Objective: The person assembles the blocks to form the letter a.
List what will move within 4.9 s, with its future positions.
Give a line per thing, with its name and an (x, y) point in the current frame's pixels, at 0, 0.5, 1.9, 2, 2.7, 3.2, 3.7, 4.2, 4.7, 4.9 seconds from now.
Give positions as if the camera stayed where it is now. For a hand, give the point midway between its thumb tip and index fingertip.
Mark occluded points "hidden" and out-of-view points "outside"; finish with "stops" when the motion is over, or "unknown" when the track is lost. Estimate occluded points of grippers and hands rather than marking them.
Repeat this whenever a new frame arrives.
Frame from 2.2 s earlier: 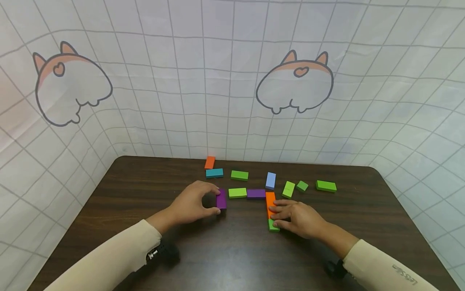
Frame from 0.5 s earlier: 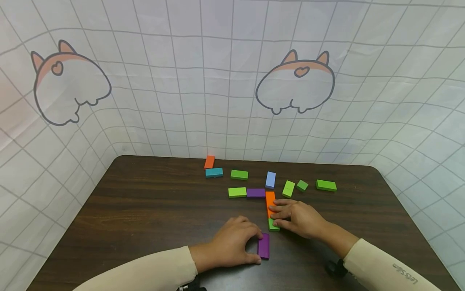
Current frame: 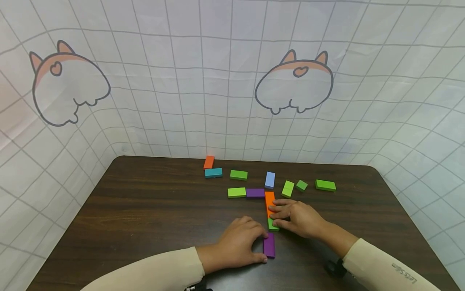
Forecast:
left hand: (266, 244) (268, 242) (272, 242) (272, 242) (272, 242) (270, 234) (238, 197) (214, 178) (211, 174) (211, 175)

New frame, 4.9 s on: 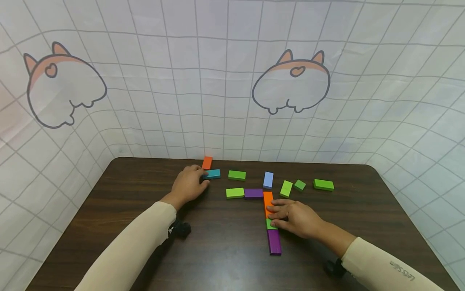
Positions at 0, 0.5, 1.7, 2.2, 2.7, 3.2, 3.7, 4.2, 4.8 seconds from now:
teal rectangular block: (212, 174) (211, 178) (211, 190) (224, 201) (236, 216) (246, 222) (253, 225) stops
left hand: (209, 176) (207, 179) (209, 189) (222, 201) (232, 213) (243, 219) (248, 222) (252, 223) (252, 221)

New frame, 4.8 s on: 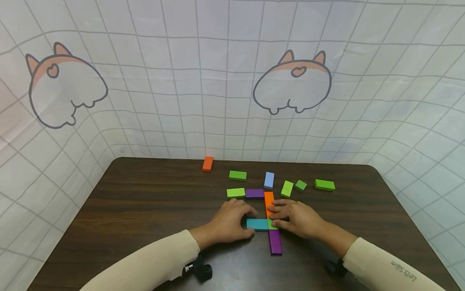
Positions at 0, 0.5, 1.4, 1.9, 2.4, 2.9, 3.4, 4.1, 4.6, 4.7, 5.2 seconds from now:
red-orange rectangular block: (208, 164) (208, 164) (208, 164) (208, 163) (208, 164) (210, 177) (209, 177) (208, 184) (218, 200) (221, 204) (230, 215)
left hand: (254, 220) (238, 198) (210, 172) (209, 172) (210, 173) (208, 185) (210, 179) (206, 184) (216, 198) (218, 202) (226, 214)

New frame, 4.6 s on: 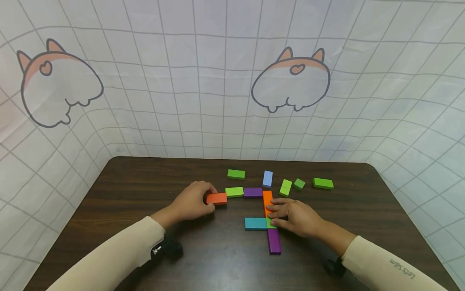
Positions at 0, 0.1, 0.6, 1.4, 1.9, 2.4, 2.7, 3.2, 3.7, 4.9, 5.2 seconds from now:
red-orange rectangular block: (217, 199) (219, 203) (228, 215) (233, 222) stops
green rectangular block: (236, 174) (236, 174) (236, 174) (236, 174) (236, 174) (236, 174) (236, 174) (236, 174) (236, 174) (227, 175) (225, 177)
left hand: (214, 198) (216, 201) (224, 213) (229, 221) (231, 221) (232, 220) (232, 211) (229, 188) (226, 179) (222, 179) (220, 179)

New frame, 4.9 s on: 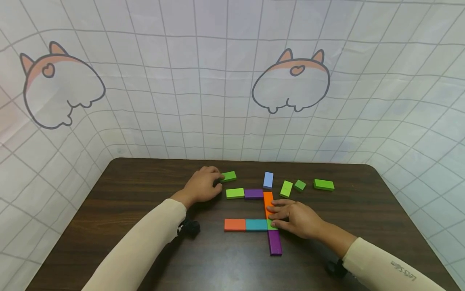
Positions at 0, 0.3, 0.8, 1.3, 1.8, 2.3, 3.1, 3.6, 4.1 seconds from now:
green rectangular block: (228, 176) (226, 178) (223, 182) (219, 183) (216, 186) (213, 190) (215, 212) (217, 227) (216, 234)
left hand: (223, 180) (220, 180) (219, 182) (219, 183) (216, 186) (215, 191) (217, 212) (218, 226) (217, 234)

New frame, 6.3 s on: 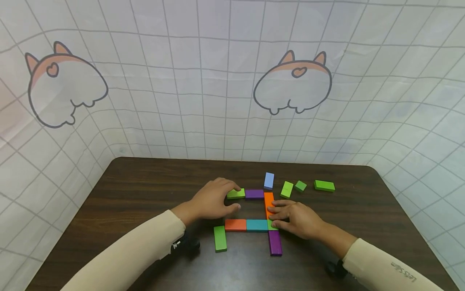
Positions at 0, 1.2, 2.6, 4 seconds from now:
light blue rectangular block: (269, 181) (270, 180) (240, 173) (213, 183)
left hand: (239, 197) (266, 188) (240, 181) (215, 181)

